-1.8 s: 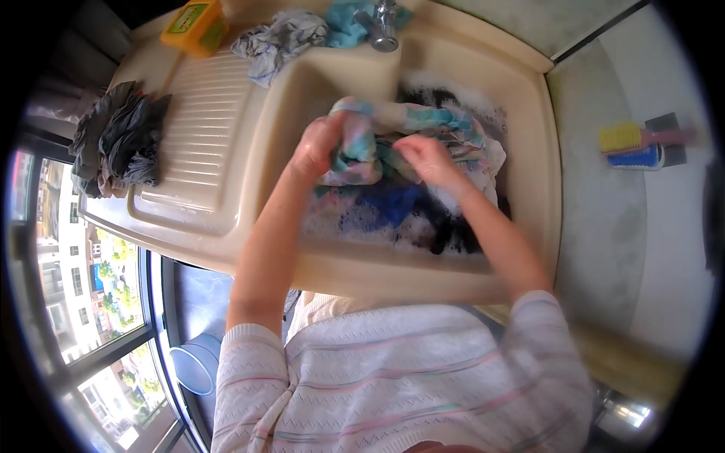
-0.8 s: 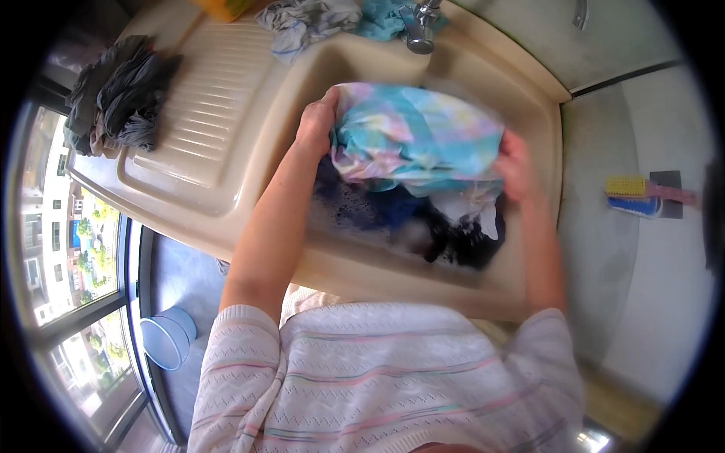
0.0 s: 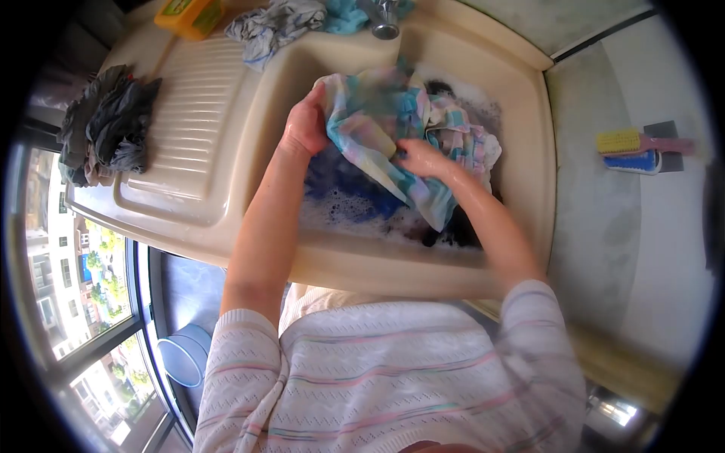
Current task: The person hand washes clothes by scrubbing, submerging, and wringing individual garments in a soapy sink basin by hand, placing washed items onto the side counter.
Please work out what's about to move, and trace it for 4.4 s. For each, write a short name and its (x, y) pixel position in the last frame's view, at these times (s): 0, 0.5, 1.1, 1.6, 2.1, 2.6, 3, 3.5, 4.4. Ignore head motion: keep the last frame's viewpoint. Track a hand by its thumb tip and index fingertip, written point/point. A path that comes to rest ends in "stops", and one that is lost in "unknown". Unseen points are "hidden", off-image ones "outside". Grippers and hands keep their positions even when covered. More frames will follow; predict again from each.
pastel plaid shirt: (391, 130) (398, 139) (473, 115) (438, 179) (503, 133) (454, 124) (498, 91) (434, 89) (448, 107)
left hand: (324, 83)/(348, 84) (337, 91)/(349, 95) (348, 77)/(382, 85) (430, 106)/(444, 115) (441, 136)/(425, 126) (379, 15)/(377, 7) outside outside (414, 124)/(393, 108)
right hand: (393, 162)/(395, 148) (397, 168)/(401, 169) (618, 9)/(611, 0) (454, 124)/(451, 115) (588, 63)/(582, 49) (547, 112)/(542, 106) (665, 70)/(659, 55) (528, 43)/(524, 34) (513, 69)/(494, 62)

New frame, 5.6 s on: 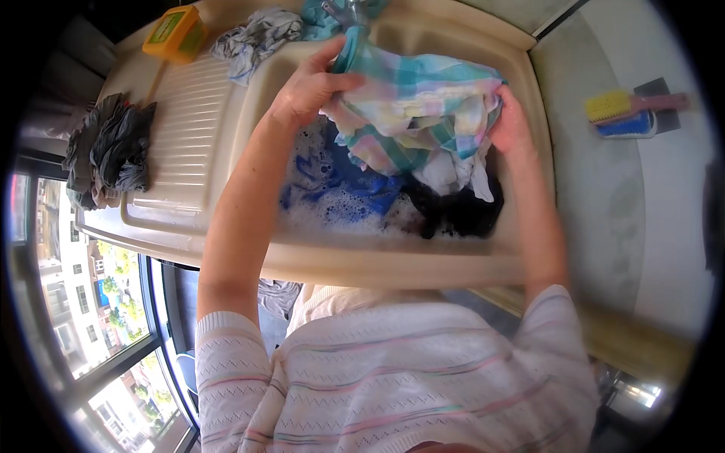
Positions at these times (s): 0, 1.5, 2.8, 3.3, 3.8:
pastel plaid shirt: (413, 104) (376, 157) (422, 120) (407, 99) (382, 69)
left hand: (361, 81)/(362, 47) (280, 159)/(290, 152) (377, 7)/(380, 3) unknown
right hand: (490, 83)/(472, 78) (436, 170)/(419, 185) (523, 145)/(526, 149) unknown

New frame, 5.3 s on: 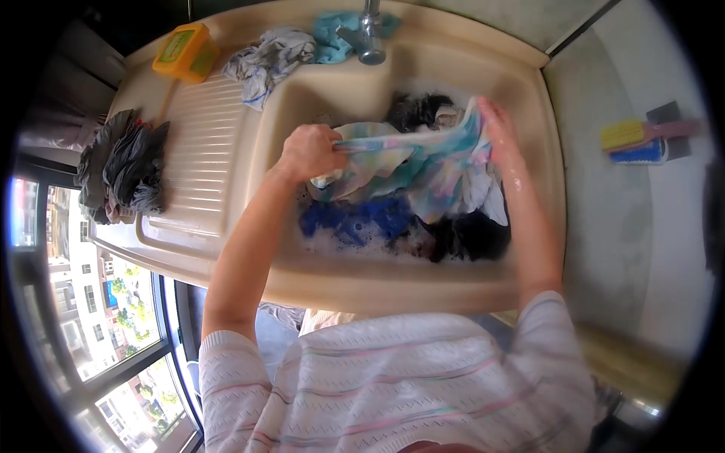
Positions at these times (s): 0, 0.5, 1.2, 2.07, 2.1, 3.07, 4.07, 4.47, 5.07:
pastel plaid shirt: (413, 159) (392, 164) (377, 162) (430, 144) (434, 146) hidden (397, 136) (356, 163) (354, 181)
left hand: (350, 159)/(340, 147) (347, 122)/(355, 121) (371, 124)/(377, 134) (465, 67)/(455, 48) (464, 76)/(449, 50) unknown
right hand: (474, 105)/(470, 107) (400, 117)/(390, 115) (392, 115)/(400, 124) (479, 36)/(459, 26) (475, 39)/(453, 28) unknown

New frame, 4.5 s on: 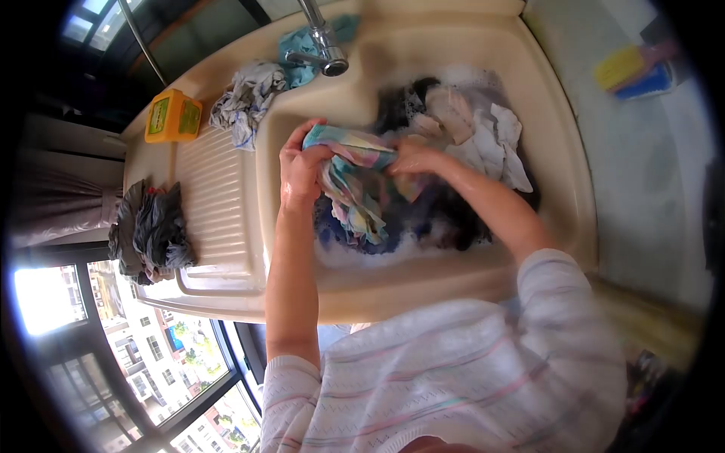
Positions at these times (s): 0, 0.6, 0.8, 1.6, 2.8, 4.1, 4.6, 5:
pastel plaid shirt: (353, 176) (362, 190) (366, 190) (357, 149) (394, 121) (421, 154) (412, 144) (393, 138)
left hand: (331, 153)/(328, 123) (343, 175)/(346, 168) (349, 168)/(350, 159) (360, 142)/(352, 109) (422, 182)/(430, 143) (426, 193)/(406, 174) (405, 176)/(428, 188) (395, 166)/(372, 143)
right hand: (388, 172)/(382, 150) (375, 168)/(370, 156) (381, 158)/(375, 152) (375, 157)/(338, 88) (399, 22)/(379, 21) (400, 121)/(410, 104) (458, 46)/(413, 29) (405, 92)/(409, 82)

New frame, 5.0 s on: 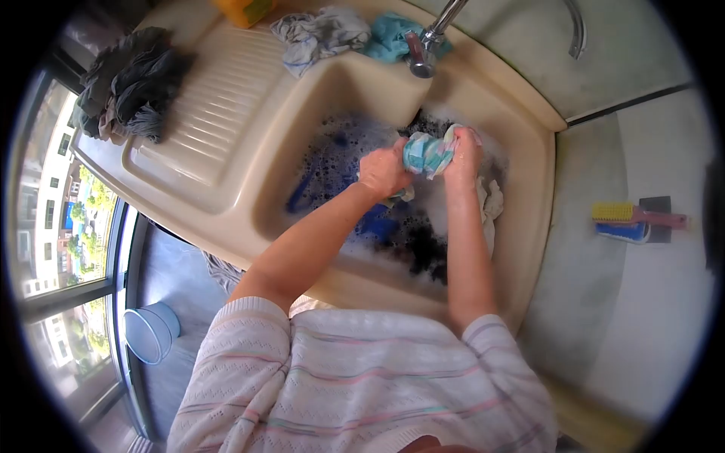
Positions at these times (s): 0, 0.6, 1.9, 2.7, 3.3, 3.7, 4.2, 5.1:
pastel plaid shirt: (426, 154) (425, 151) (429, 152) (130, 57) (125, 66) stops
black garment with white label: (425, 122) (425, 122) (425, 122) (425, 122) (425, 122) (463, 127) (439, 138) (393, 162)
pale pink garment: (464, 159) (464, 159) (464, 159) (464, 159) (464, 159) (469, 164) (460, 166) (436, 160)
white garment: (489, 206) (489, 206) (489, 206) (489, 206) (449, 211) (431, 216) (431, 216) (457, 206)
left hand: (410, 176)/(401, 146) (409, 129)/(406, 116) (395, 180)/(385, 146) (121, 84)/(112, 60) (327, 97)/(343, 80) (445, 165)/(465, 148) (383, 177)/(389, 168) (347, 160)/(356, 153)
right hand: (457, 128)/(464, 123) (465, 155)/(465, 150) (492, 109)/(486, 101) (465, 173)/(473, 166) (394, 243)/(398, 234) (443, 187)/(462, 174) (464, 187)/(468, 182) (450, 169)/(448, 173)

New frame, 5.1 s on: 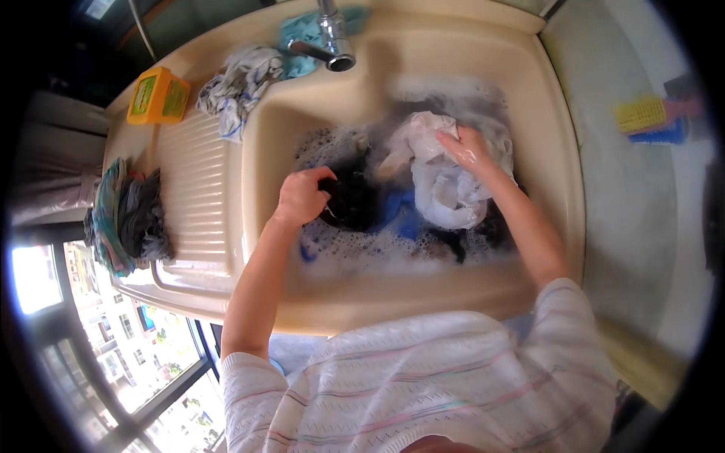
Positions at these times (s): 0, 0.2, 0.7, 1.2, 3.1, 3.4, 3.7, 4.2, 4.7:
black garment with white label: (349, 195) (340, 182) (379, 124) (393, 158) (380, 147) (411, 129) (398, 145) (394, 152) (421, 140)
pale pink garment: (419, 138) (419, 167) (432, 211) stops
white garment: (453, 190) (479, 177) stops
left hand: (325, 193)/(331, 180) (306, 180)/(317, 165) (317, 118)/(314, 99) (365, 149)/(369, 145) (360, 111)/(364, 106) (377, 185)/(385, 176) (382, 196)/(383, 184) (366, 197)/(360, 183) (361, 186)/(349, 171)
right hand: (439, 139)/(441, 142) (436, 221)/(442, 206) (431, 104)/(427, 99) (421, 125)/(424, 125) (404, 92)/(414, 102) (476, 129)/(484, 135) (433, 129)/(446, 120) (431, 110)/(435, 106) (512, 95)/(503, 92)

